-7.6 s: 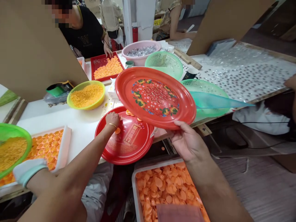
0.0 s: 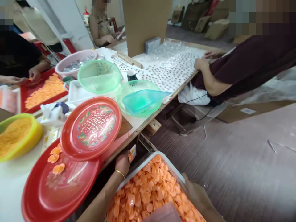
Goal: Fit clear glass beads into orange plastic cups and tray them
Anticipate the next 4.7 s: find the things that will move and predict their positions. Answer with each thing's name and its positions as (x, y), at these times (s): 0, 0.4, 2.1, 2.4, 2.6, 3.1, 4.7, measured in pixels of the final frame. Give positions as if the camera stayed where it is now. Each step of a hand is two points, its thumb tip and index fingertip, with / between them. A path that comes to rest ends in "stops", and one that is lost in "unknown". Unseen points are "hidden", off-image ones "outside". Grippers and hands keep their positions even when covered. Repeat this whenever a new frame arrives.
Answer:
red plate with floral pattern: (92, 127) (92, 127) (85, 127) (130, 95) (130, 94) stops
small white card packet: hidden (129, 137) hidden (118, 133) stops
right hand: (180, 179)/(181, 182) (164, 185)/(168, 173) (106, 136)/(109, 134) (133, 110)/(136, 106) (132, 110)/(134, 106) (146, 176)/(148, 171) (109, 201)/(111, 184)

